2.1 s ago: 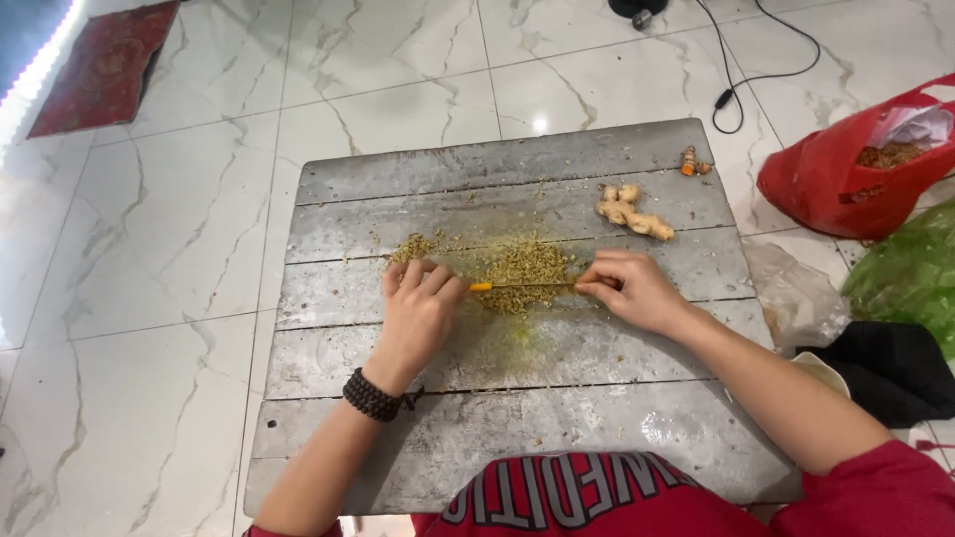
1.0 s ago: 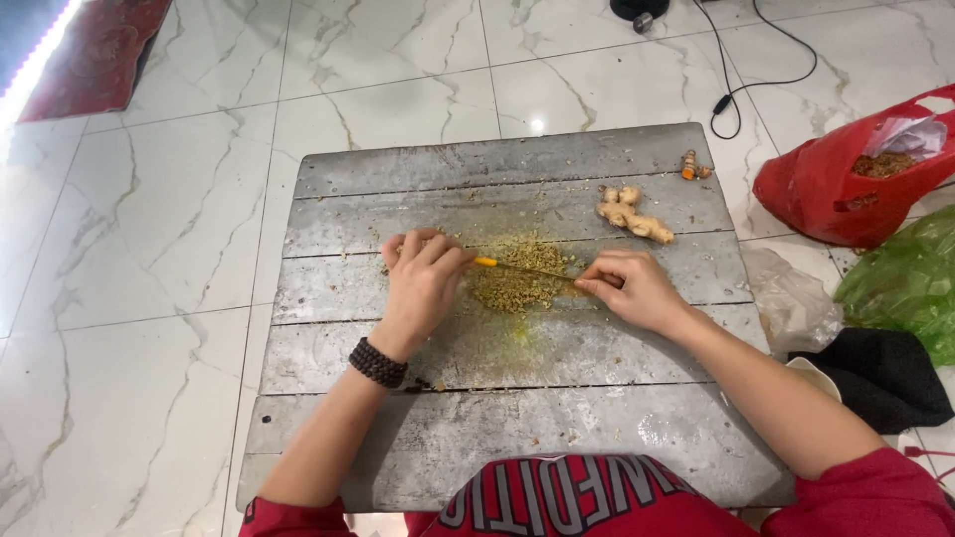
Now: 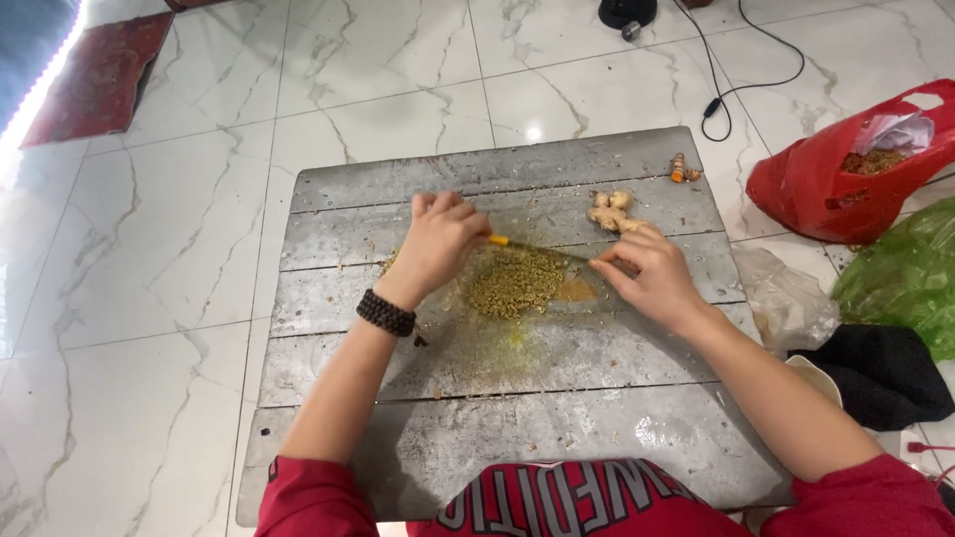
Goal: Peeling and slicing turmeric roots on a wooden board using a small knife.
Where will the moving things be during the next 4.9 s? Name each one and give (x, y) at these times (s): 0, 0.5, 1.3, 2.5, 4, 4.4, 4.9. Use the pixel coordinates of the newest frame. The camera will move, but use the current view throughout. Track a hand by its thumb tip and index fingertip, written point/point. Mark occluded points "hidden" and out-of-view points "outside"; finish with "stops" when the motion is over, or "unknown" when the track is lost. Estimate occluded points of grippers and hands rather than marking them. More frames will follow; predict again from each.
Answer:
knife with yellow handle: (516, 245) (502, 270) (502, 279) (488, 301) (502, 280) (501, 283) (510, 273)
left hand: (489, 243)/(480, 240) (470, 273)/(462, 274) (452, 278)/(467, 275) (443, 293)/(446, 300) (472, 270)/(469, 271) (475, 280)/(466, 279) (485, 267)/(477, 268)
right hand: (590, 266)/(595, 265) (578, 281)/(579, 280) (575, 279)/(576, 280) (566, 314)/(571, 319) (575, 302)/(576, 304) (577, 301)/(578, 303) (580, 301)/(586, 303)

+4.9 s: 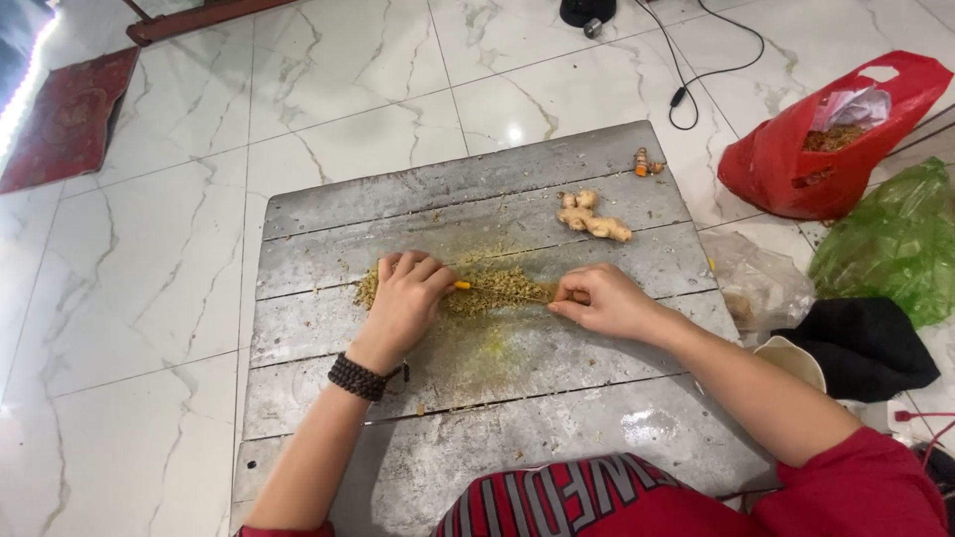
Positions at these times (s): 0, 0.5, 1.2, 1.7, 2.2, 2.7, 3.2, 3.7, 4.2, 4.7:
knife with yellow handle: (482, 288) (485, 288) (478, 294) (469, 309) (470, 308) (475, 304) (470, 292) (470, 300) (473, 316) (471, 304)
left hand: (456, 285)/(449, 286) (457, 283)/(452, 282) (280, 305)/(266, 327) (264, 339)/(254, 364) (414, 328)/(419, 299) (425, 308)/(438, 302) (419, 290)/(434, 286) (423, 304)/(435, 295) (415, 325)/(435, 319) (419, 306)/(436, 303)

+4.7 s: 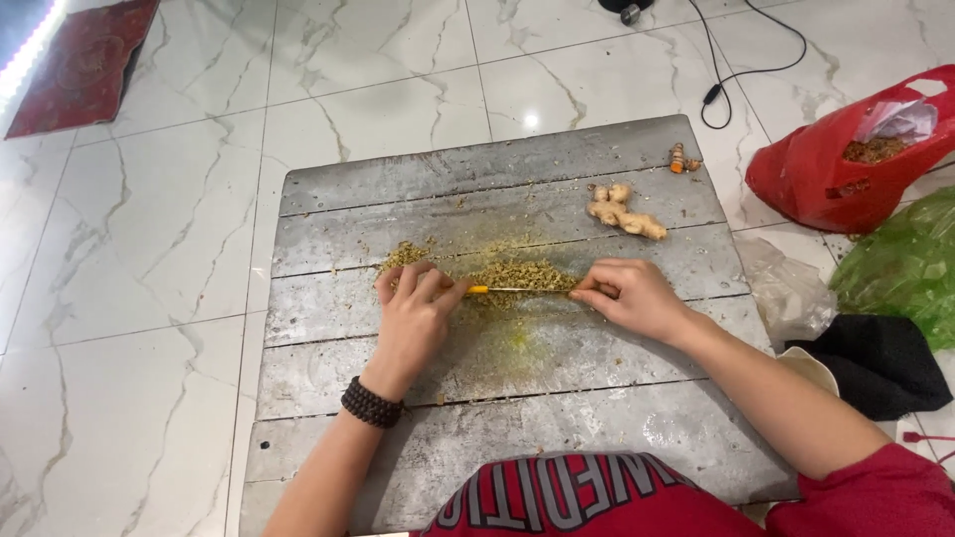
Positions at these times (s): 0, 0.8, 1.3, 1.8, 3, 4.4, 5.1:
knife with yellow handle: (500, 289) (507, 278) (509, 271) (501, 293) (504, 275) (505, 293) (502, 285)
left hand: (448, 287)/(465, 285) (451, 273)/(474, 269) (460, 261)/(478, 262) (455, 291)/(469, 291) (456, 275)/(473, 274) (463, 298)/(471, 294) (463, 282)/(465, 287)

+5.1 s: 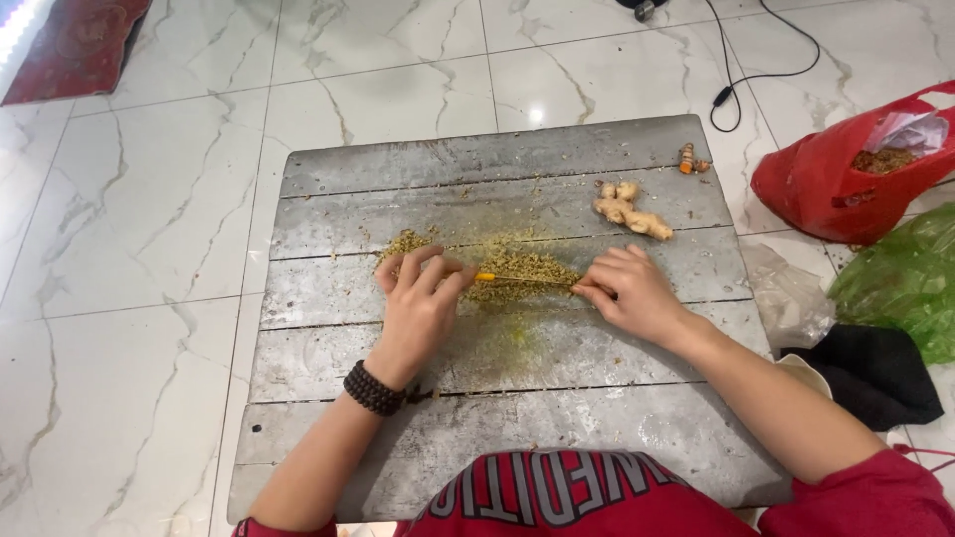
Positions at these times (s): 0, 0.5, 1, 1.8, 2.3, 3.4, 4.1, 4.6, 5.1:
knife with yellow handle: (506, 279) (503, 274) (494, 298) (509, 293) (472, 307) (466, 292) (472, 279) (530, 283) (523, 293)
large knobby ginger root: (630, 213) (630, 213) (630, 213) (630, 213) (630, 213) (628, 206) (583, 243) (542, 340) (577, 306)
left hand: (467, 274)/(470, 279) (462, 290)/(462, 285) (459, 323)/(470, 323) (486, 328)/(476, 315) (436, 346)/(434, 329) (434, 332)/(432, 317) (427, 327)/(446, 285) (537, 341)/(504, 336) (558, 305)/(547, 330)
right hand: (575, 289)/(585, 293) (572, 285)/(568, 257) (515, 329)/(502, 276) (512, 347)/(496, 292) (524, 320)/(522, 253) (606, 244)/(602, 208) (588, 263)/(591, 234) (552, 344)/(542, 337) (563, 329)/(559, 266)

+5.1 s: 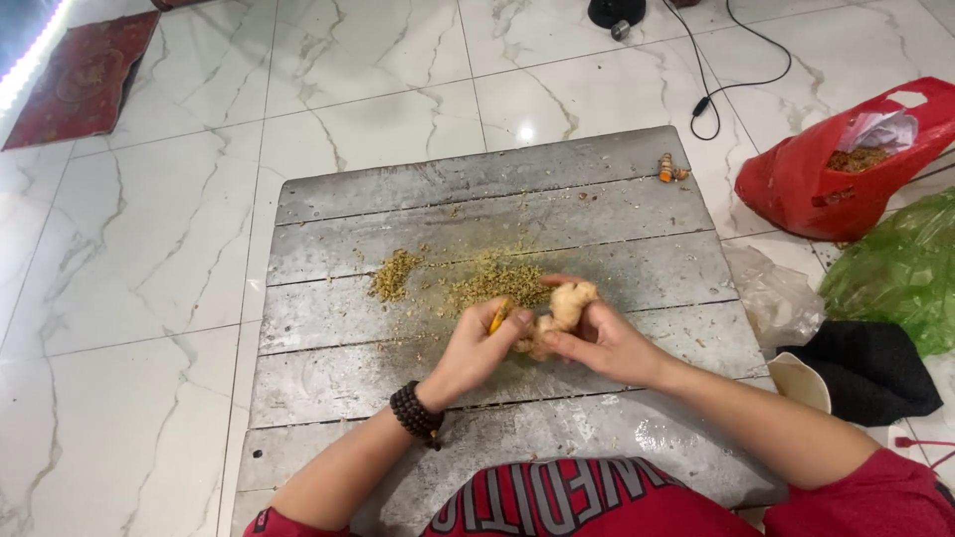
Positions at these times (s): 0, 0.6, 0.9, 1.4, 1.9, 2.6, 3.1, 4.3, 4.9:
knife with yellow handle: (506, 304) (511, 285) (499, 282) (500, 278) (511, 274) (508, 278) (517, 274) (563, 326) (574, 328)
large knobby ginger root: (560, 315) (564, 312) (613, 269) (594, 277) (575, 295) (576, 297) (555, 308) (573, 302) (578, 313)
round ginger piece: hidden (534, 352) (511, 313) hidden hidden hidden hidden hidden hidden
left hand: (541, 314)/(531, 339) (528, 315)/(519, 348) (532, 315)/(516, 332) (531, 307)/(529, 311) (532, 301)/(534, 339) (552, 300)/(549, 319) (519, 294)/(539, 302) (547, 349)/(564, 285) (555, 354)/(568, 297)
right hand: (546, 337)/(539, 276) (551, 324)/(536, 304) (595, 270)/(591, 247) (582, 271)/(576, 253) (569, 288)/(556, 280) (561, 312)/(563, 288) (553, 319)/(557, 327) (565, 350)/(547, 318) (552, 342)/(553, 318)

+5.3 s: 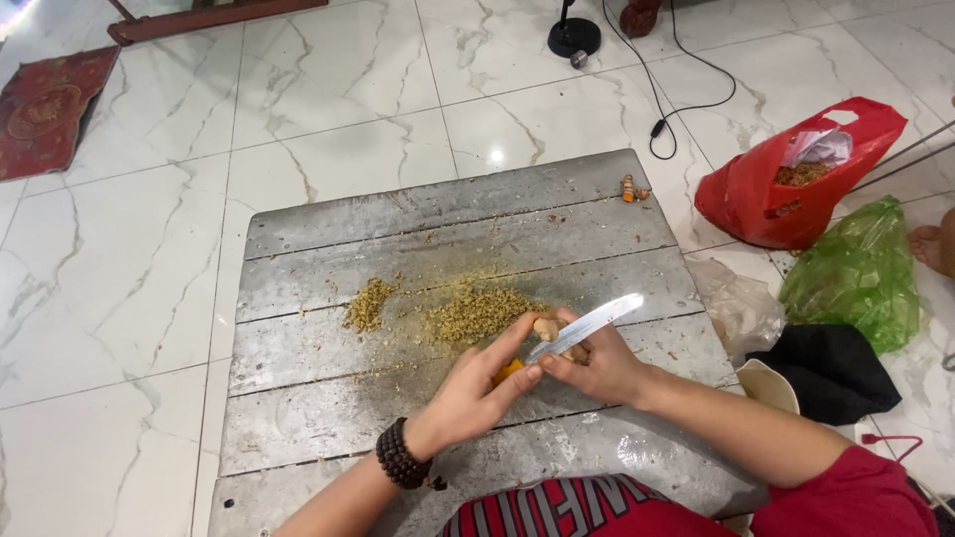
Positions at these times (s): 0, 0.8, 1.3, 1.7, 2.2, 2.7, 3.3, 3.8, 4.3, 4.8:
knife with yellow handle: (555, 345) (524, 326) (529, 335) (521, 336) (519, 325) (510, 322) (501, 332) (511, 340) (528, 363) (552, 331)
large knobby ginger root: (558, 337) (543, 344) (551, 369) (552, 373) (550, 362) (557, 355) (572, 302) (568, 277) (584, 271) (580, 331)
branched ginger chunk: hidden hidden hidden hidden hidden (532, 362) (508, 362) (513, 370) (498, 367) (498, 367)
left hand: (536, 370)/(539, 314) (542, 361)/(525, 374) (552, 358)/(529, 386) (538, 356)/(531, 387) (552, 364)/(529, 376) (524, 331)/(507, 386) (517, 354)/(501, 370) (505, 359)/(511, 321) (482, 418)/(528, 347) (511, 387)/(553, 335)
right hand: (540, 361)/(553, 355) (516, 380)/(526, 340) (526, 393)/(541, 363) (527, 391)/(541, 369) (530, 389)/(547, 355) (556, 320)/(559, 365) (574, 270)/(557, 282) (556, 299)/(557, 276) (582, 289)/(577, 262) (574, 339)/(589, 331)

